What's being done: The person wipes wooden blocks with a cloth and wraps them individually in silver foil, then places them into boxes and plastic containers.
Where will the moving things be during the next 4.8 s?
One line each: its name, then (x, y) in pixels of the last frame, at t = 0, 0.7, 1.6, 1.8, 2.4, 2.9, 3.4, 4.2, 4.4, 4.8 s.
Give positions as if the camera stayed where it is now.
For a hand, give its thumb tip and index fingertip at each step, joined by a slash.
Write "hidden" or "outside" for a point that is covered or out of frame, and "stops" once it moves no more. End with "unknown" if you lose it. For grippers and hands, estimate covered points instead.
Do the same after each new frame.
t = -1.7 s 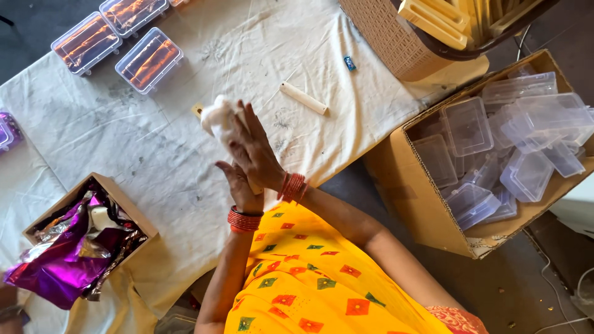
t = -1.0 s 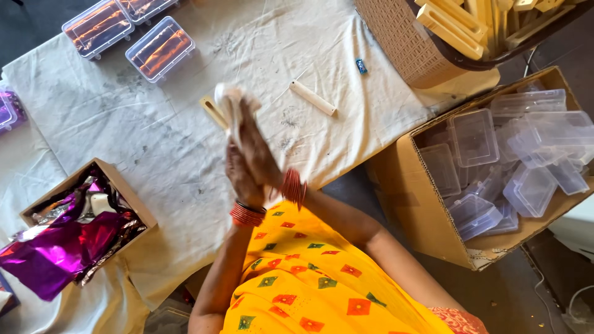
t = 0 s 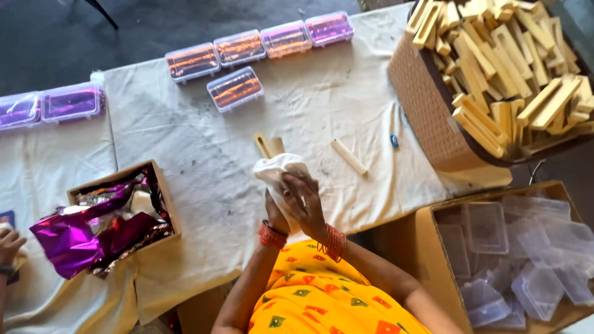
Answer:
white wiping cloth: (278, 173) (278, 149) (297, 117) (288, 125) (282, 139) (282, 134) (275, 144) (343, 175) (374, 169) (384, 172)
grooved wooden block: (277, 150) (281, 139) (284, 120) (285, 114) (262, 117) (281, 123) (271, 123) (268, 171) (280, 181) (289, 171)
white candle: (350, 157) (350, 157) (350, 157) (350, 157) (350, 157) (350, 157) (350, 157) (350, 157) (350, 157) (337, 152)
left hand: (267, 183)/(289, 171) (257, 165)/(279, 158) (279, 160)/(283, 140) (278, 151)/(275, 132) (274, 141)/(273, 126) (259, 139)/(249, 125) (278, 149)/(262, 126) (262, 170)/(273, 176) (278, 185)/(280, 185) (271, 194)/(275, 186)
right hand: (285, 195)/(287, 170) (286, 176)/(292, 154) (304, 133)/(305, 115) (308, 131)/(308, 112) (295, 163)/(293, 140) (296, 152)/(288, 128) (284, 162)/(281, 139) (360, 177)/(354, 163) (381, 177)/(384, 163) (345, 171)/(342, 154)

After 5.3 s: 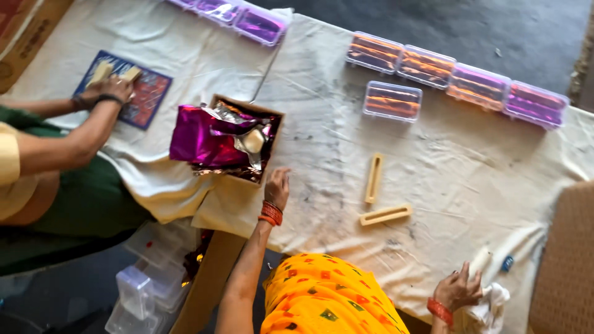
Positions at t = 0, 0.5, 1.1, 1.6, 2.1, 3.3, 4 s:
purple and silver foil sheet: hidden hidden hidden (229, 110) (233, 134) (245, 149) hidden
white stone paperweight: (252, 140) (252, 140) (252, 140) (252, 140) (252, 140) (254, 136) (235, 139)
left hand: (286, 176)/(289, 169) (226, 142)/(234, 125) (238, 129)/(247, 132) (233, 124)/(238, 126) (232, 165)/(234, 153) (244, 159)/(244, 150) (260, 180)/(261, 167)
right hand: (456, 274)/(464, 262) (404, 254)/(406, 239) (403, 256)/(404, 241) (404, 256)/(407, 241) (373, 174)/(367, 164) (251, 148)/(251, 124) (232, 142)/(227, 126)

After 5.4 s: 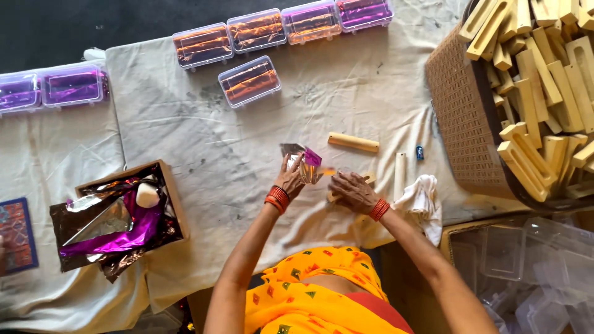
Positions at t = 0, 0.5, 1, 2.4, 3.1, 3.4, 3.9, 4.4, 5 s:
grooved wooden block: (351, 186) (370, 158) stops
grooved wooden block: (354, 142) (354, 142) (354, 142) (354, 142) (350, 139) (350, 140) (349, 136) (352, 135) (301, 152)
purple and silver foil sheet: (303, 162) (304, 174) (312, 177) (311, 181) (311, 179) (311, 181) (309, 178) (309, 175) (313, 180)
left hand: (306, 178)/(313, 167) (303, 180)/(313, 172) (289, 174)/(289, 150) (298, 175)/(303, 166) (305, 179)/(308, 149) (306, 178)/(308, 150) (303, 175)/(308, 148) (303, 175)/(307, 145) (307, 181)/(307, 152)
right hand: (340, 201)/(331, 183) (317, 168)/(330, 145) (322, 165)/(319, 162) (314, 175)/(309, 157) (354, 143)/(351, 128) (361, 143)/(358, 133) (358, 142)/(356, 134) (365, 141)/(362, 134) (315, 161)/(310, 153)

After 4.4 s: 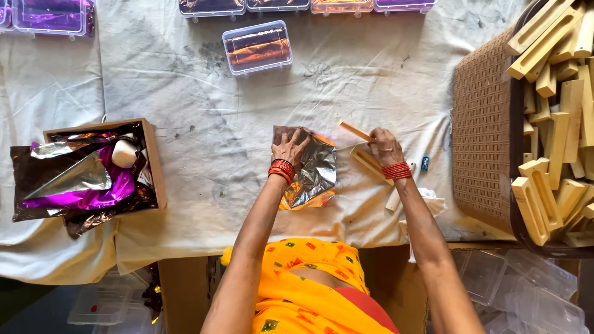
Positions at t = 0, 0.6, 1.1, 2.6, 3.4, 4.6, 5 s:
grooved wooden block: (371, 164) (371, 164) (371, 164) (374, 171) (337, 143) (298, 149) (299, 151)
grooved wooden block: (360, 134) (301, 143) (304, 147) (306, 148) (306, 148) hidden hidden
left hand: (299, 167)/(310, 136) (303, 172)/(309, 142) (279, 170)/(283, 151) (281, 187)/(283, 156) (306, 205)/(318, 193) (282, 160)/(282, 137) (283, 158)/(285, 143)
right hand: (373, 143)/(372, 135) (315, 156)/(312, 146) (319, 155)/(314, 146) (364, 173)/(375, 154) (341, 148)/(334, 141) (309, 156)/(301, 144) (306, 161)/(298, 147)

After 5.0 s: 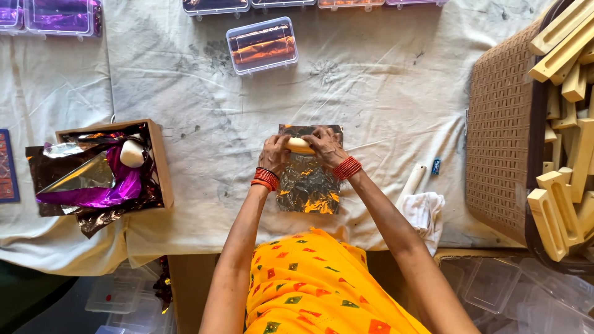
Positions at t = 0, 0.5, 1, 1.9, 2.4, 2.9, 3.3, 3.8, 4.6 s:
grooved wooden block: (302, 145) (316, 144) (315, 147) (314, 147) (305, 143) (307, 146) (308, 149) hidden hidden
left hand: (286, 150)/(289, 135) (289, 155)/(291, 138) (288, 156)/(293, 141) (290, 154)/(294, 140) (294, 145)/(292, 132) (293, 135)/(295, 133) (290, 147)/(293, 143) (292, 151)/(295, 143) (306, 147)/(304, 145)
right hand: (310, 154)/(302, 139) (343, 159)/(344, 136) (343, 155)/(340, 140) (337, 157)/(337, 140) (325, 152)/(320, 142) (324, 153)/(319, 142) (322, 154)/(319, 143) (328, 154)/(319, 143) (327, 157)/(321, 147)

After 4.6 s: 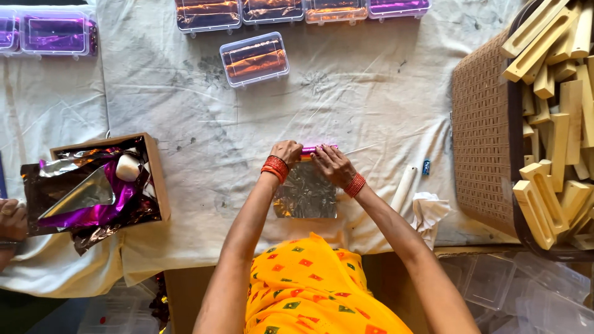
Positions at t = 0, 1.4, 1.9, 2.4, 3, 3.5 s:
left hand: (298, 155)/(296, 153) (300, 156)/(299, 152) (309, 162)/(303, 148) (300, 160)/(303, 152) (301, 155)/(304, 150) (301, 160)/(305, 154)
right hand: (319, 163)/(313, 153) (313, 160)/(309, 145) (319, 162)/(312, 151) (316, 200)/(309, 190) (311, 208)/(310, 200) (314, 195)/(309, 188)

